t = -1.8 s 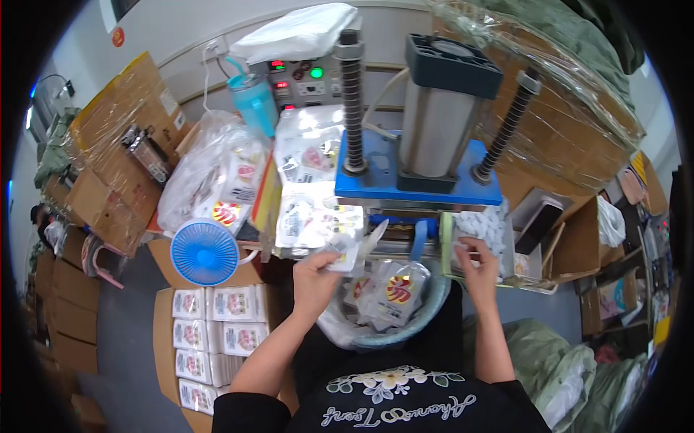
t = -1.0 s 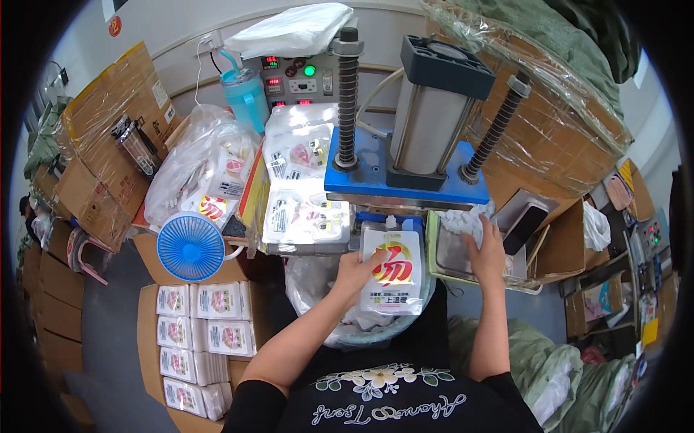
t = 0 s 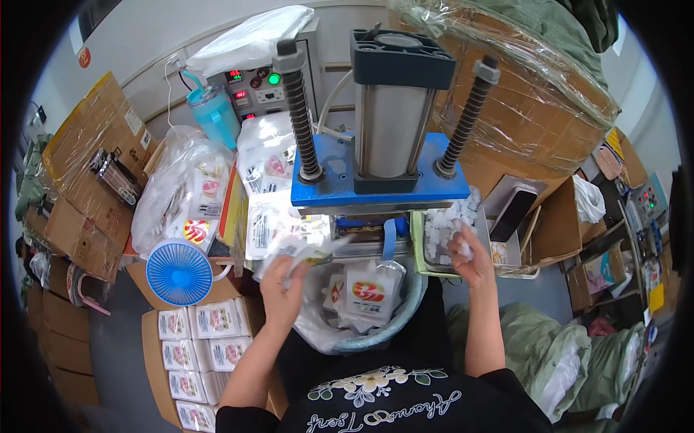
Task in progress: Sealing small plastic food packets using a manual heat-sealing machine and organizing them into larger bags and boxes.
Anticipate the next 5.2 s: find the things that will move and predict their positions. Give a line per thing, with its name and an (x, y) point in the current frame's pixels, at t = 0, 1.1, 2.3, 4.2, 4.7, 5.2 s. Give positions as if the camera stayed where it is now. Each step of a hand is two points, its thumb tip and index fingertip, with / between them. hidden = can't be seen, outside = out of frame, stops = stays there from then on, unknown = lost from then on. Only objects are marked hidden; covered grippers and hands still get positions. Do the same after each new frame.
printed plastic pouch: (300, 254) (377, 272) hidden hidden hidden hidden
printed plastic pouch: hidden (280, 229) (364, 292) (367, 311) (367, 311) hidden
printed plastic pouch: hidden hidden (285, 229) (373, 268) (373, 264) hidden
printed plastic pouch: hidden hidden hidden (283, 231) (288, 254) (360, 306)
white plastic spout: hidden (451, 239) (371, 245) hidden hidden hidden
white plastic spout: hidden hidden hidden (438, 243) (422, 241) (364, 291)
left hand: (303, 268)/(304, 261) (361, 248)/(369, 259) (361, 275)/(360, 278) (361, 247)/(364, 256) (289, 273)/(289, 270) (352, 311)/(346, 313)
right hand: (465, 227)/(457, 222) (454, 223)/(445, 211) (396, 254)/(392, 241) (446, 230)/(436, 220) (421, 244)/(415, 243) (372, 299)/(369, 284)

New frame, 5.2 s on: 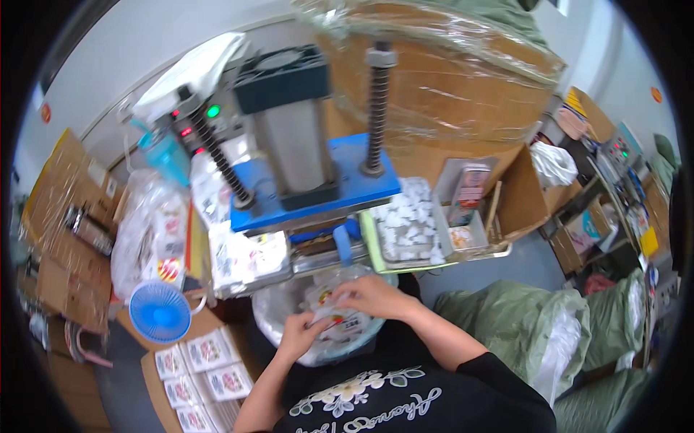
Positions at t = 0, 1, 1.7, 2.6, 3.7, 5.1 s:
printed plastic pouch: (331, 315) (335, 273) hidden hidden hidden hidden
printed plastic pouch: (249, 258) (253, 265) (328, 314) (331, 274) hidden hidden
printed plastic pouch: hidden hidden (252, 257) (254, 258) (332, 299) hidden
printed plastic pouch: hidden hidden hidden hidden (250, 256) (334, 311)
white plastic spout: hidden (385, 237) (328, 302) hidden hidden hidden
left hand: (327, 321)/(323, 324) (276, 299)/(259, 271) (318, 326)/(317, 324) (277, 258)/(260, 248) (333, 295)/(334, 297) (326, 317)/(327, 317)
right hand: (340, 306)/(335, 293) (395, 241)/(391, 231) (339, 309)/(332, 301) (391, 248)/(390, 245) (367, 259)/(365, 243) (345, 300)/(336, 290)

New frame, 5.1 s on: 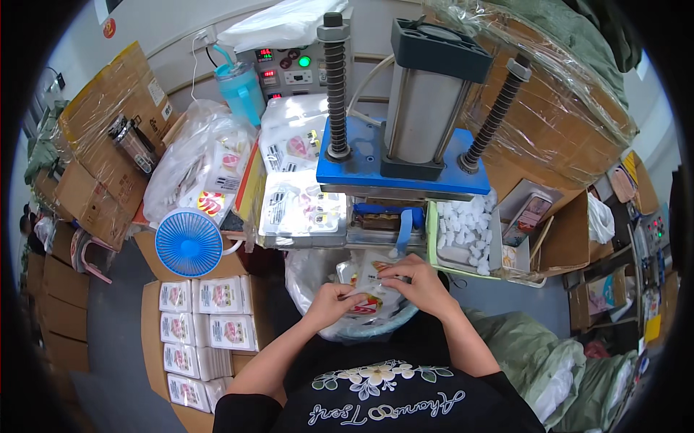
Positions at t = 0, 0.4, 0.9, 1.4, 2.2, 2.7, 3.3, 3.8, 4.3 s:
printed plastic pouch: (371, 290) (391, 264) (386, 250) (386, 250) hidden hidden hidden hidden hidden
printed plastic pouch: (304, 206) (304, 206) (305, 229) (366, 276) (385, 254) (385, 254) hidden hidden hidden
printed plastic pouch: hidden hidden hidden (302, 202) (302, 202) (313, 243) (376, 281) (392, 264) (389, 248)
white plastic spout: (381, 275) (390, 215) hidden hidden hidden hidden hidden hidden hidden
white plastic spout: hidden hidden (449, 238) (383, 260) hidden hidden hidden hidden hidden
white plastic spout: hidden hidden hidden hidden hidden (445, 239) (397, 261) (391, 214) hidden
left hand: (361, 294)/(360, 294) (384, 238)/(387, 243) (315, 256)/(309, 235) (355, 285)/(353, 284) (358, 232)/(351, 226) (320, 261)/(320, 255) (364, 288)/(363, 285) (382, 242)/(386, 249) (326, 244)/(308, 214)
right hand: (388, 282)/(383, 271) (451, 245)/(449, 232) (451, 243)/(456, 234) (393, 261)/(390, 252) (445, 247)/(447, 244) (444, 242)/(443, 235) (399, 264)/(402, 257) (464, 233)/(470, 224) (452, 240)/(452, 232)

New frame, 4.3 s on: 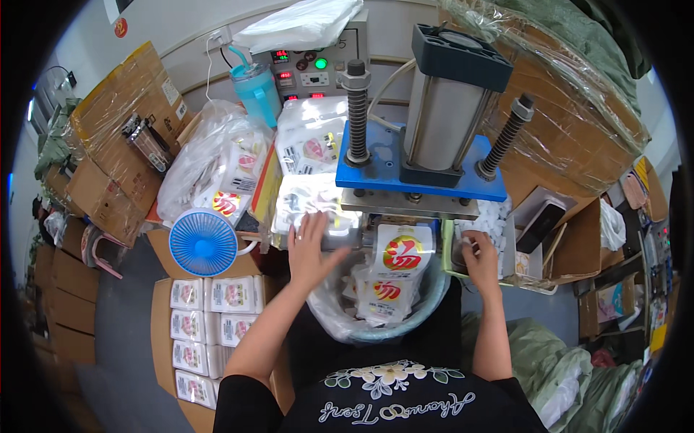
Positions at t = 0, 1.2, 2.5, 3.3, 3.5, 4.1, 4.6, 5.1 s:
printed plastic pouch: (317, 211) (404, 267) hidden hidden hidden hidden hidden hidden
printed plastic pouch: hidden (319, 207) (384, 295) (404, 256) (404, 256) hidden hidden hidden
printed plastic pouch: hidden hidden (319, 210) (317, 208) (312, 222) (382, 292) (403, 266) (382, 298)
white plastic spout: (466, 241) (406, 219) hidden hidden hidden hidden hidden hidden
white plastic spout: hidden hidden hidden (470, 247) (464, 240) (401, 270) hidden hidden
left hand: (341, 247)/(325, 217) (394, 244)/(397, 250) (374, 296)/(372, 295) (353, 242)/(330, 207) (321, 251)/(319, 245) (379, 295)/(376, 293) (396, 238)/(398, 244) (314, 253)/(314, 237)
right hand: (466, 245)/(467, 237) (483, 252)/(492, 242) (407, 281)/(403, 271) (467, 253)/(468, 244) (463, 245)/(463, 236) (406, 278)/(399, 265) (462, 251)/(468, 241) (472, 243)/(477, 232)

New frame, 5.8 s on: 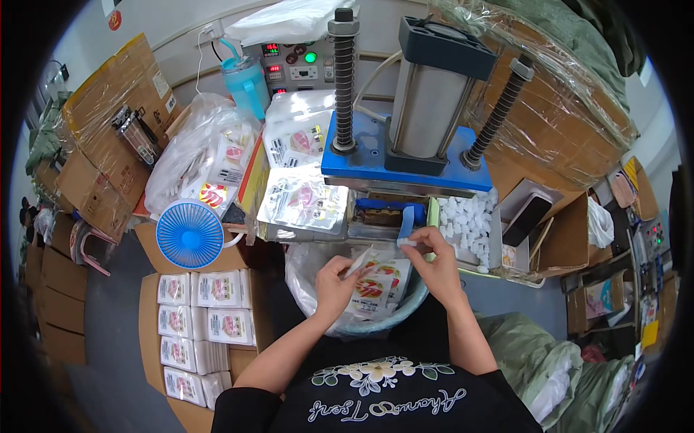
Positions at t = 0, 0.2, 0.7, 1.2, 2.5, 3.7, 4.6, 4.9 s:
printed plastic pouch: (360, 263) (365, 265) (386, 267) (389, 244) hidden hidden hidden hidden
printed plastic pouch: (305, 204) (305, 204) (305, 204) (305, 204) (391, 263) hidden hidden hidden
printed plastic pouch: hidden hidden hidden hidden (306, 197) (370, 285) (391, 250) (391, 250)
printed plastic pouch: hidden hidden hidden hidden hidden (308, 194) (302, 196) (319, 235)
white plastic spout: (406, 242) (393, 245) (392, 216) hidden hidden hidden hidden hidden
white plastic spout: hidden hidden hidden (447, 241) (395, 210) hidden hidden hidden
white plastic spout: hidden hidden hidden hidden (468, 219) (387, 263) hidden hidden
left hand: (360, 269)/(357, 265) (358, 274)/(357, 272) (382, 246)/(384, 255) (348, 217)/(338, 208) (389, 235)/(391, 242) (362, 287)/(361, 285) (336, 226)/(321, 205) (318, 252)/(320, 242)
right hand: (406, 250)/(410, 235) (394, 252)/(393, 240) (435, 233)/(438, 218) (446, 247)/(450, 235) (480, 216)/(465, 206) (392, 272)/(390, 262) (451, 240)/(452, 228) (455, 233)/(454, 225)

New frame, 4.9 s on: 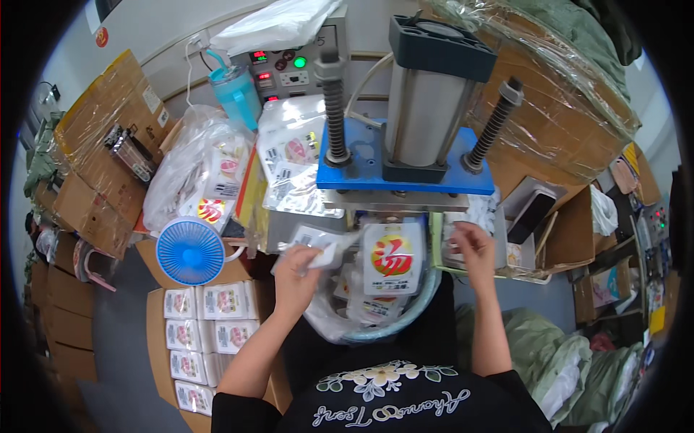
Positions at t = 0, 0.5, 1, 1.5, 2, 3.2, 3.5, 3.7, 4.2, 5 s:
printed plastic pouch: (318, 247) (373, 297) (393, 264) (392, 258) (392, 258) hidden hidden hidden hidden hidden
printed plastic pouch: (301, 192) (301, 192) (301, 192) (307, 224) (373, 277) (391, 258) (391, 258) hidden hidden hidden
white plastic spout: (452, 231) (388, 273) hidden hidden hidden hidden hidden hidden hidden hidden
white plastic spout: hidden hidden hidden (463, 234) (400, 254) (395, 227) (394, 223) hidden hidden hidden
plastic-lined blue basin: (369, 297) (369, 297) (369, 297) (369, 297) (369, 297) (369, 297) (382, 299) (377, 302) (415, 302) (516, 358)
left hand: (318, 264)/(320, 254) (363, 295)/(360, 297) (384, 239)/(387, 245) (328, 261)/(315, 235) (361, 292)/(361, 285) (317, 273)/(321, 271) (308, 279)/(305, 278) (286, 272)/(290, 275) (301, 269)/(292, 268) (285, 273)/(297, 276)
right hand: (456, 235)/(454, 226) (397, 278)/(390, 266) (449, 246)/(448, 233) (461, 239)/(461, 231) (406, 258)/(405, 245) (367, 325)/(370, 313) (374, 324)/(379, 321) (414, 281)/(413, 287) (435, 264)/(435, 264) (434, 316)/(434, 307)

